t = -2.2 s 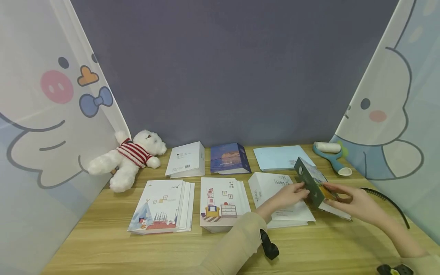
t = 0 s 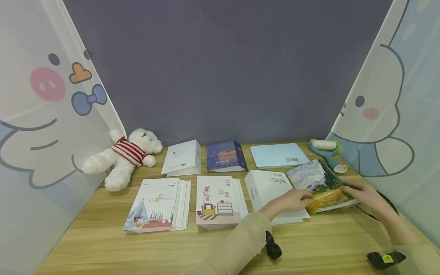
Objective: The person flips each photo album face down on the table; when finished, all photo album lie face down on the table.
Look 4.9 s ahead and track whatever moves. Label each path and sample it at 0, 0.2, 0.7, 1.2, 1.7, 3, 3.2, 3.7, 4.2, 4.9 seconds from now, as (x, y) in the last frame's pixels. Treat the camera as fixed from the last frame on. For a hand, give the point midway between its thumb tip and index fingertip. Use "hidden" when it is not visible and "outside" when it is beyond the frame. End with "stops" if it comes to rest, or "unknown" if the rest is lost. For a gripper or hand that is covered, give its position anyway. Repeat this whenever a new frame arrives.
white album with black lettering: (275, 196) (275, 196) (275, 196) (275, 196) (275, 196) (275, 196) (275, 197) (275, 195) (271, 188) (272, 186)
left hand: (318, 202) (317, 203) (320, 208) (318, 202) (299, 191) (258, 187) (258, 187) (258, 184) (256, 184) (258, 179)
right hand: (348, 185) (346, 189) (344, 191) (344, 192) (319, 182) (273, 209) (272, 213) (273, 208) (276, 197) (277, 183)

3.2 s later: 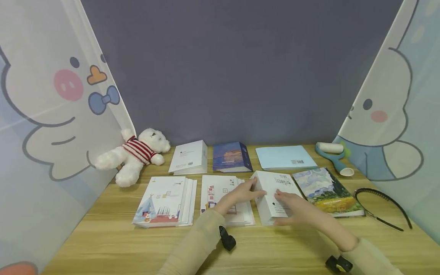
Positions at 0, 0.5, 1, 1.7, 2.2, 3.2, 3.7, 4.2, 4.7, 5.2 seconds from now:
white album with black lettering: (279, 197) (279, 196) (275, 188) (276, 186) (278, 185) (292, 186) (282, 193) stops
left hand: (263, 187) (262, 184) (260, 184) (262, 179) (267, 179) (285, 192) (268, 194) (263, 196) stops
right hand: (276, 212) (276, 208) (280, 197) (281, 183) (286, 176) (307, 175) (303, 191) (298, 197) stops

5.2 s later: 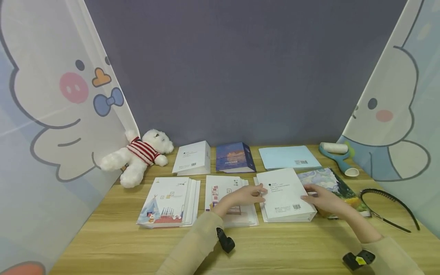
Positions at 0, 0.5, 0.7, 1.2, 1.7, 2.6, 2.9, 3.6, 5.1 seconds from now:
pink-spined album with living room illustration: (230, 200) (230, 200) (230, 200) (230, 200) (229, 200) (224, 194) (223, 193) (220, 189) (220, 186)
left hand: (269, 199) (255, 188) (243, 184) (210, 183) (206, 191) (204, 183) (203, 179) (202, 173) (212, 178)
right hand: (304, 196) (286, 181) (269, 183) (240, 197) (236, 205) (230, 202) (226, 200) (218, 194) (226, 179)

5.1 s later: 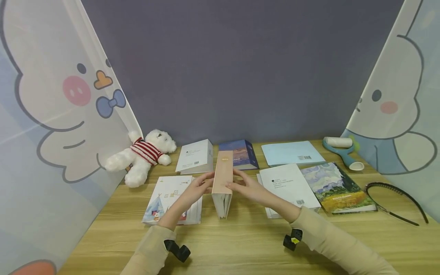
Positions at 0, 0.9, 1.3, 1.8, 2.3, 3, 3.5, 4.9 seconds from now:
pink-spined album with living room illustration: (223, 184) (232, 192) stops
left hand: (215, 177) (218, 191) (213, 191) (214, 193) (215, 193) (215, 193) (208, 190) (154, 194)
right hand: (229, 177) (239, 179) (243, 187) (243, 190) (243, 191) (243, 191) (233, 186) (184, 205)

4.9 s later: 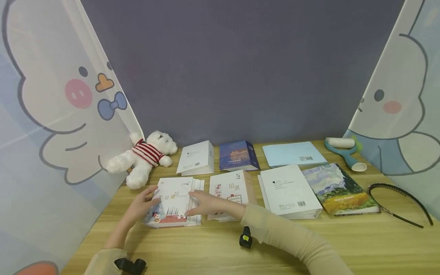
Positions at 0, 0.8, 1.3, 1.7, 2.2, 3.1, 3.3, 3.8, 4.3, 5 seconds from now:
blue-spined album with tent illustration: (173, 202) (173, 200) (170, 194) (168, 191) (169, 189) (174, 188) (178, 188) (179, 193) (178, 195) (176, 198)
left hand: (155, 195) (151, 193) (148, 176) (150, 174) (153, 172) (163, 175) (165, 176) (171, 191) (166, 195) (162, 201)
right hand: (184, 206) (182, 208) (178, 203) (173, 202) (166, 196) (174, 188) (177, 185) (181, 194) (192, 189) (191, 200)

